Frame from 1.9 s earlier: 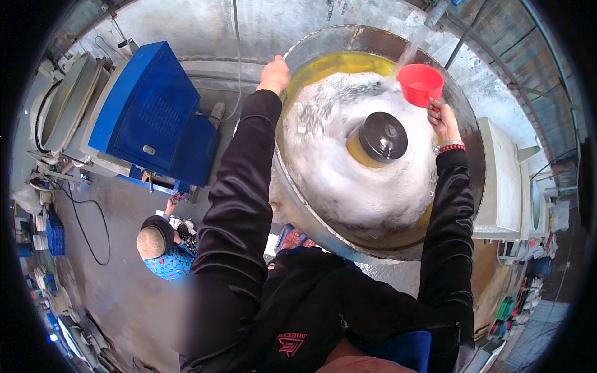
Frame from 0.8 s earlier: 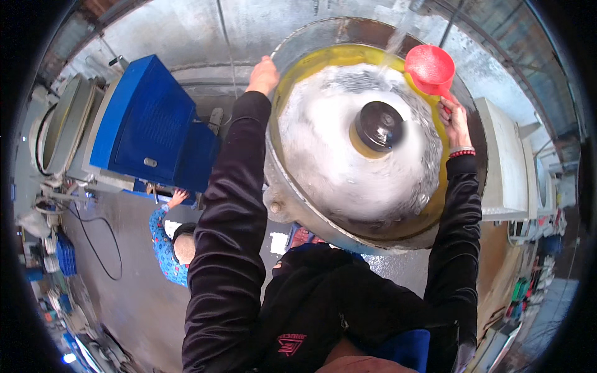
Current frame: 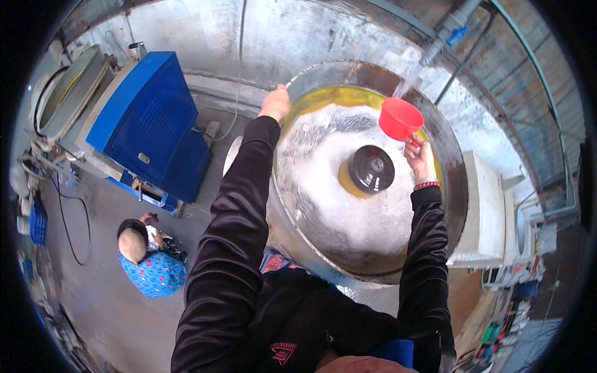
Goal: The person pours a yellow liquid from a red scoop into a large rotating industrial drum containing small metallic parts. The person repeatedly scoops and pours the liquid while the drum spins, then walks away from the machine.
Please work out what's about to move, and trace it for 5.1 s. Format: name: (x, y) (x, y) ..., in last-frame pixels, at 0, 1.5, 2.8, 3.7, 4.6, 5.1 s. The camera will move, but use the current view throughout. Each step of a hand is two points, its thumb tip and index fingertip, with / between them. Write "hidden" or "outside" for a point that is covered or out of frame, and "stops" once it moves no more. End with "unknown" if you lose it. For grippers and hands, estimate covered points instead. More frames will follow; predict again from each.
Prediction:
red plastic scoop: (401, 119) (422, 139) (404, 116) (408, 111) (404, 126) (416, 164)
right hand: (414, 133)/(413, 135) (434, 172)/(432, 154) (412, 133)/(411, 134) (416, 125)/(416, 127) (414, 142)/(412, 142) (424, 190)/(428, 176)

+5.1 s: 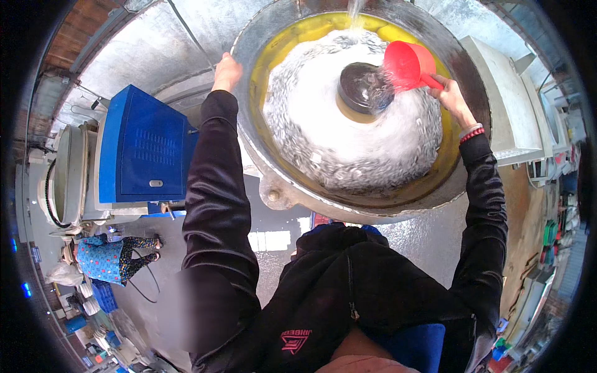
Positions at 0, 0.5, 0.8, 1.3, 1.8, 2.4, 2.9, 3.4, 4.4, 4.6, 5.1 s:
red plastic scoop: (409, 65) (413, 34) (374, 26) (367, 24) (363, 18) (367, 27) (364, 29) (382, 29) (365, 33) (362, 34) (380, 29)
right hand: (431, 91)/(429, 74) (427, 69)/(430, 53) (394, 36)/(395, 38) (386, 31)/(387, 34) (384, 34)/(381, 30) (386, 31)/(387, 33) (380, 34)/(381, 36) (402, 41)/(399, 41) (377, 34)/(377, 34) (377, 37)/(376, 38) (399, 53)/(399, 44)

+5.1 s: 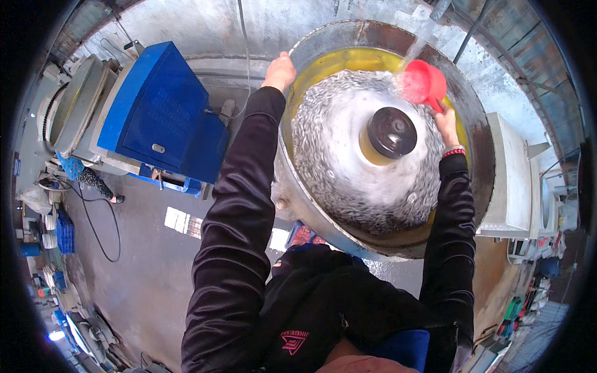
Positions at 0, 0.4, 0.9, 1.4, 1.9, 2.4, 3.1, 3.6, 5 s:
red plastic scoop: (424, 83) (437, 85) (403, 87) (405, 82) (426, 79) (407, 77) (423, 78) (417, 80) (414, 78)
right hand: (432, 111)/(435, 102) (443, 104)/(442, 103) (414, 92)/(413, 92) (421, 94)/(418, 93) (431, 98)/(437, 88) (424, 86)/(424, 87) (435, 107)/(434, 91) (432, 90)/(433, 92) (427, 93)/(430, 95)

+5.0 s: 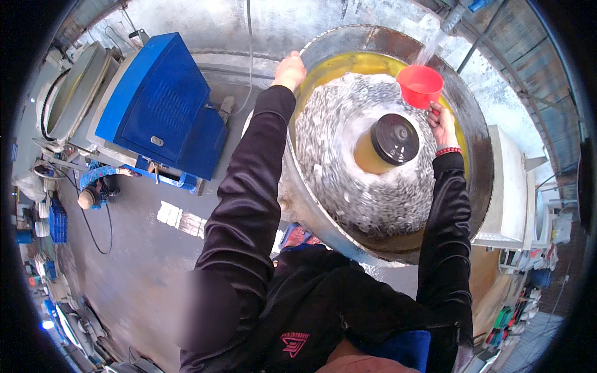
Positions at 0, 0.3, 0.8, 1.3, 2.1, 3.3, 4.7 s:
red plastic scoop: (420, 87) (411, 89) (415, 94) (438, 91) (424, 87) (414, 86) (412, 89)
right hand: (432, 103)/(435, 105) (425, 100)/(423, 98) (428, 109)/(427, 109) (440, 110)/(447, 98) (437, 105)/(436, 105) (431, 98)/(431, 100) (429, 96)/(428, 98)

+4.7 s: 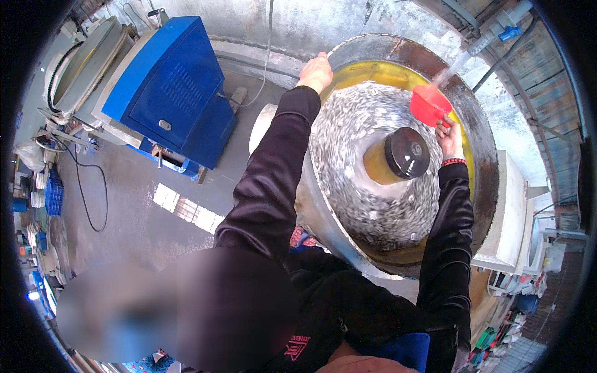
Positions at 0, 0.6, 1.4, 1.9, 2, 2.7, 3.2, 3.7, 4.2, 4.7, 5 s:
red plastic scoop: (430, 105) (444, 116) (440, 103) (439, 111) (441, 112) (437, 105) (439, 100) (465, 143) (475, 147) (439, 103) (432, 104)
left hand: (324, 68)/(322, 61) (321, 69)/(319, 63) (323, 65)/(321, 61) (323, 66)/(321, 60) (322, 66)/(320, 60) (319, 65)/(317, 59) (321, 68)/(314, 56) (312, 63)/(308, 51) (310, 62)/(306, 48) (316, 68)/(309, 51) (319, 69)/(312, 54)
right hand: (445, 115)/(445, 117) (450, 141)/(456, 123) (453, 115)/(452, 114) (450, 124)/(450, 123) (449, 131)/(451, 126) (451, 114)/(453, 114) (452, 118)/(450, 117) (467, 160)/(466, 160) (467, 172)/(469, 167) (447, 111)/(448, 112) (440, 114)/(440, 114)

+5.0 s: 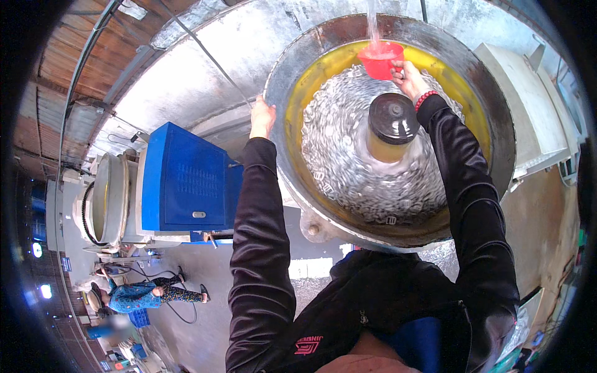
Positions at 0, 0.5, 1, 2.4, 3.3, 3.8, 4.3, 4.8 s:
red plastic scoop: (382, 60) (410, 56) (431, 57) (417, 67) (386, 67) (406, 47) (384, 68) (391, 62)
left hand: (273, 106)/(261, 98) (271, 105)/(259, 97) (270, 105)/(257, 97) (272, 105)/(261, 98) (275, 102)/(271, 98) stops
right hand: (394, 63)/(395, 62) (422, 72)/(423, 73) (440, 76)/(443, 71) (433, 82)/(433, 74) (399, 65)/(401, 64) (418, 65)/(418, 52) (401, 59)/(400, 60) (413, 62)/(413, 63)

